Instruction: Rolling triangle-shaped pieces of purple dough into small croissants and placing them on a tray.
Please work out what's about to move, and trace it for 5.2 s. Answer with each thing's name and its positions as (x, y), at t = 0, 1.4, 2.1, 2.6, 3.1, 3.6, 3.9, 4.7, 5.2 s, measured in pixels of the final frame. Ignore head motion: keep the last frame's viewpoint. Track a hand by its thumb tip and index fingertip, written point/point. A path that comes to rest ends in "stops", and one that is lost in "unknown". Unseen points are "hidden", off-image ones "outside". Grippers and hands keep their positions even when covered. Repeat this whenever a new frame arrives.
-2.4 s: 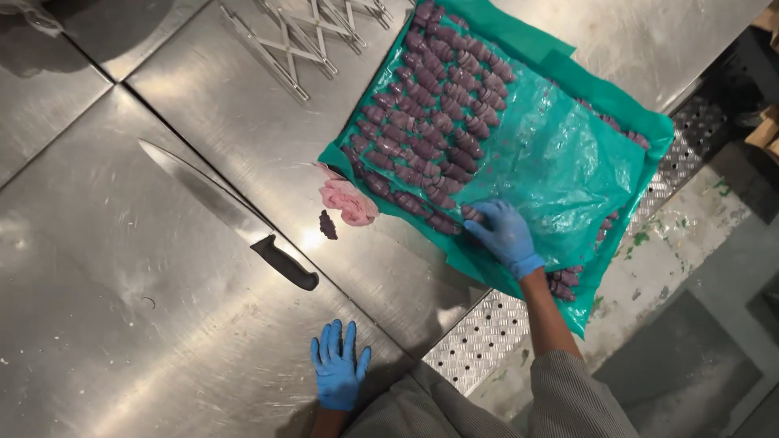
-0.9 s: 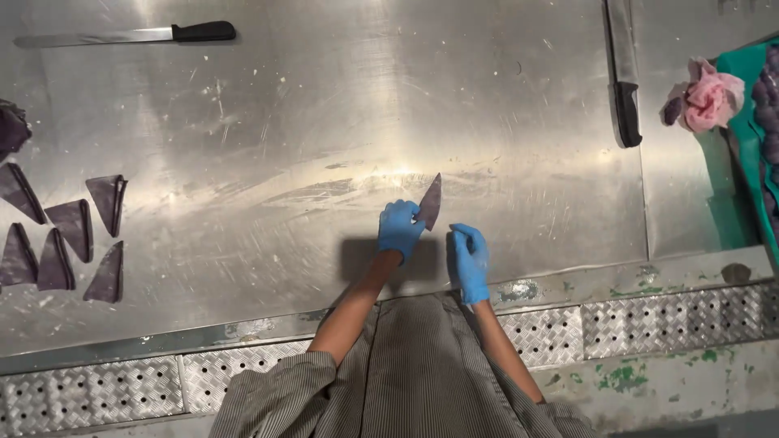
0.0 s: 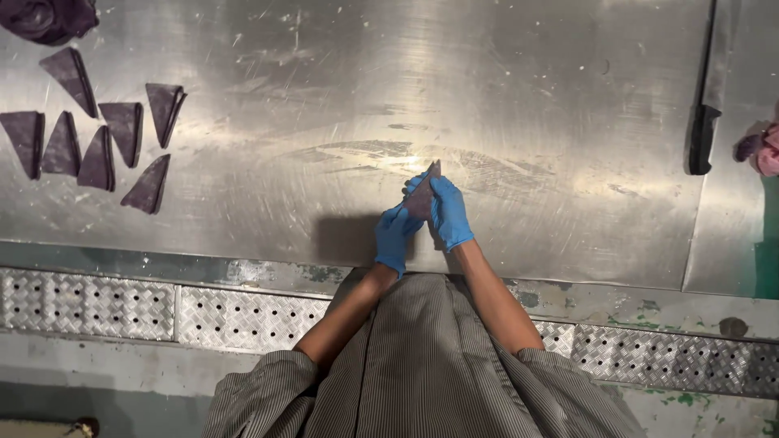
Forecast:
purple dough piece: (422, 195) (414, 150) (415, 160) (411, 164) (410, 163) (407, 159) stops
left hand: (405, 210)/(406, 207) (437, 242)/(423, 199) (432, 242)/(424, 197) (394, 201)/(396, 193) (397, 191)/(391, 190) (396, 189)/(394, 175) (399, 200)/(400, 188) (408, 184)/(405, 168) (410, 188)/(406, 180)
right hand: (434, 178)/(424, 176) (418, 67)/(411, 73) (444, 104)/(440, 109) (430, 208)/(426, 197) (419, 196)/(423, 188) (422, 191)/(422, 184) (416, 204)/(417, 188) (415, 196)/(418, 182) (415, 191)/(416, 180)

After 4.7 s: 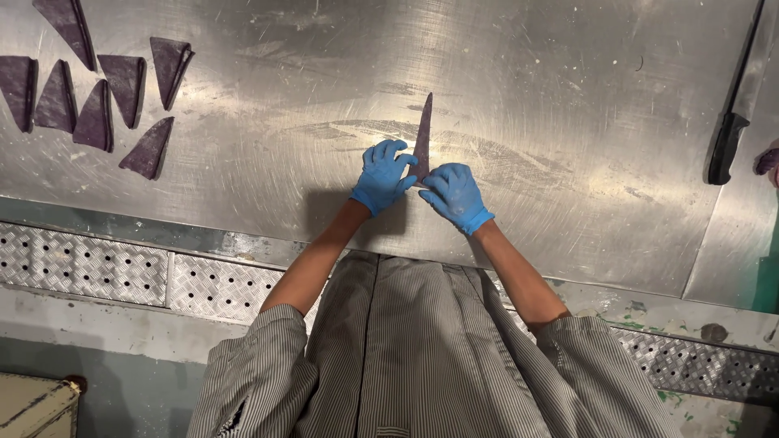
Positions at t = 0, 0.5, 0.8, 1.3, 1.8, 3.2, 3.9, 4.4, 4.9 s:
purple dough piece: (422, 152) (421, 152) (421, 149) (421, 151) (422, 153) (479, 202) (498, 219) (517, 233) (589, 247)
left hand: (415, 180)/(413, 163) (416, 184)/(413, 176) (417, 181)/(415, 172) (417, 178)/(415, 167) (420, 174)/(416, 161) (467, 211)/(478, 194) (484, 231)/(493, 207) (501, 246)/(513, 227) (588, 255)/(591, 254)
right hand: (421, 193)/(426, 179) (421, 188)/(423, 177) (419, 185)/(421, 173) (418, 181)/(422, 166) (419, 178)/(423, 163) (485, 213)/(492, 169) (507, 235)/(519, 187) (527, 248)/(546, 200) (611, 249)/(640, 209)

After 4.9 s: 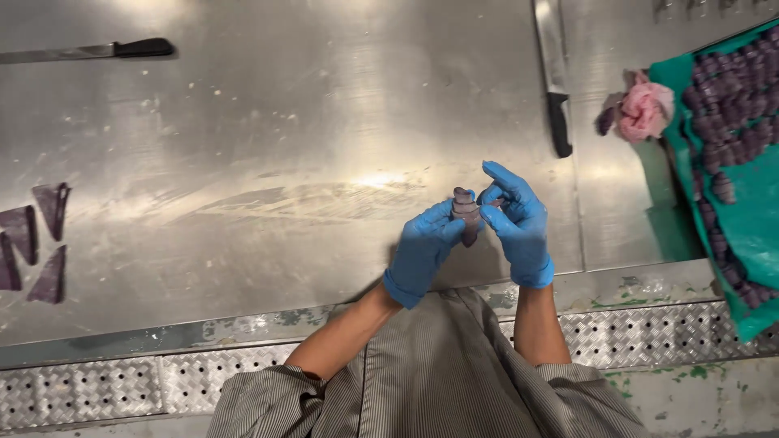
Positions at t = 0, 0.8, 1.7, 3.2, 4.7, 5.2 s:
purple dough piece: (465, 214) (547, 170) (678, 162) hidden hidden hidden
purple dough piece: (52, 207) (52, 207) (52, 207) (52, 207) (218, 209) (386, 237)
left hand: (464, 221)/(471, 220) (543, 186)/(550, 156) (523, 169)/(526, 166) (294, 239)/(286, 234) (245, 207)/(239, 202) (399, 257)/(384, 233)
right hand: (483, 209)/(489, 166) (565, 171)/(571, 132) (667, 171)/(667, 172) (452, 202)/(450, 196) (372, 221)/(353, 230) (396, 216)/(385, 218)

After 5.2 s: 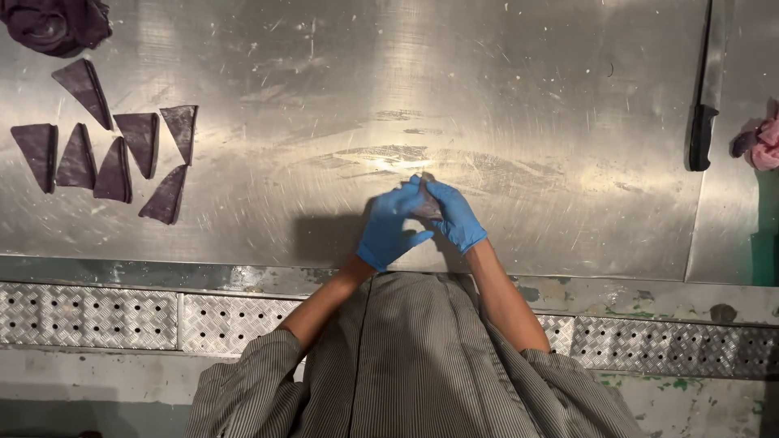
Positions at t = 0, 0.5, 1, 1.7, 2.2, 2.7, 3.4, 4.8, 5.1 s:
purple dough piece: (426, 203) (435, 198) (420, 197) (416, 179) (417, 152) (412, 166) (414, 180) (407, 175) (409, 174)
left hand: (429, 226)/(420, 199) (416, 209)/(421, 208) (422, 253)/(418, 237) (441, 252)/(427, 212) (443, 251)/(429, 212) (424, 245)/(421, 209) (400, 216)/(400, 210) (401, 220)/(400, 205) (408, 209)/(397, 205)
right hand: (429, 184)/(417, 183) (444, 183)/(433, 176) (419, 189)/(412, 184) (418, 139)/(411, 142) (419, 57)/(409, 64) (440, 133)/(437, 130) (431, 218)/(427, 206) (417, 217)/(417, 202) (413, 213)/(420, 204)

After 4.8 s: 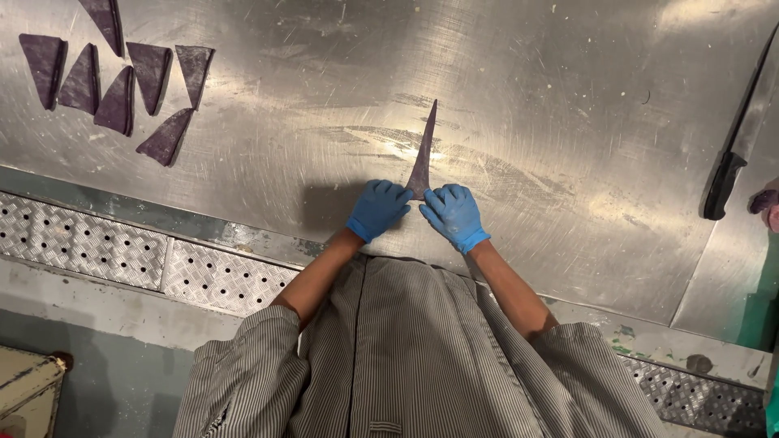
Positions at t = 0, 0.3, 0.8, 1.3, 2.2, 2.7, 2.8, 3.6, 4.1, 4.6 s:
purple dough piece: (422, 163) (425, 163) (426, 162) (427, 161) (427, 159) (429, 159) (429, 156) (453, 168) (463, 174) (469, 176)
left hand: (406, 208)/(408, 192) (416, 198)/(406, 191) (413, 186)/(412, 174) (416, 191)/(416, 188) (425, 187)/(423, 173) (424, 184)/(429, 166) (425, 184)/(437, 162) (439, 173)/(451, 168) (453, 186)/(465, 171) (457, 187)/(467, 171)
right hand: (424, 207)/(427, 192) (421, 203)/(429, 195) (421, 200)/(429, 188) (423, 197)/(424, 185) (424, 189)/(428, 173) (425, 186)/(430, 169) (427, 184)/(432, 169) (457, 174)/(460, 137) (470, 184)/(474, 141) (475, 186)/(481, 141)

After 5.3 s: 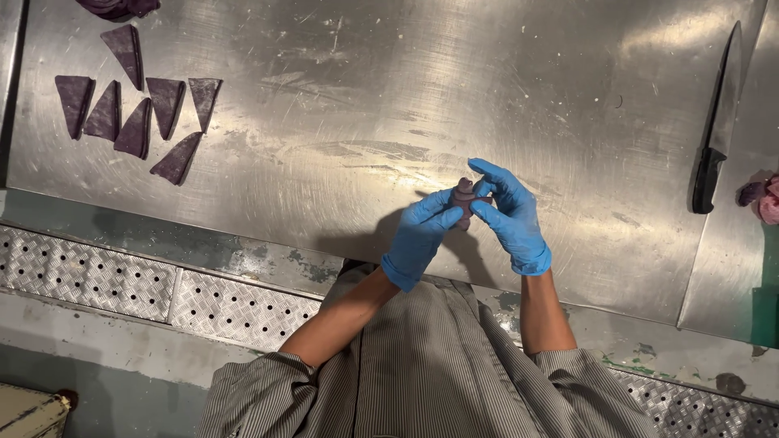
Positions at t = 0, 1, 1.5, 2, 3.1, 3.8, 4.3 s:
purple dough piece: (464, 201) (483, 200) (506, 217) (574, 254) (767, 289) hidden hidden
left hand: (454, 211)/(463, 193) (474, 214)/(482, 192) (491, 228)/(504, 203) (559, 250)/(577, 220) (492, 211)/(494, 210) (416, 217)/(420, 221) (273, 199)/(260, 183)
right hand: (471, 207)/(476, 165) (491, 212)/(504, 172) (514, 230)/(536, 192) (582, 267)/(594, 227) (758, 292)/(771, 296) (778, 291)/(773, 304) (566, 275)/(572, 264)

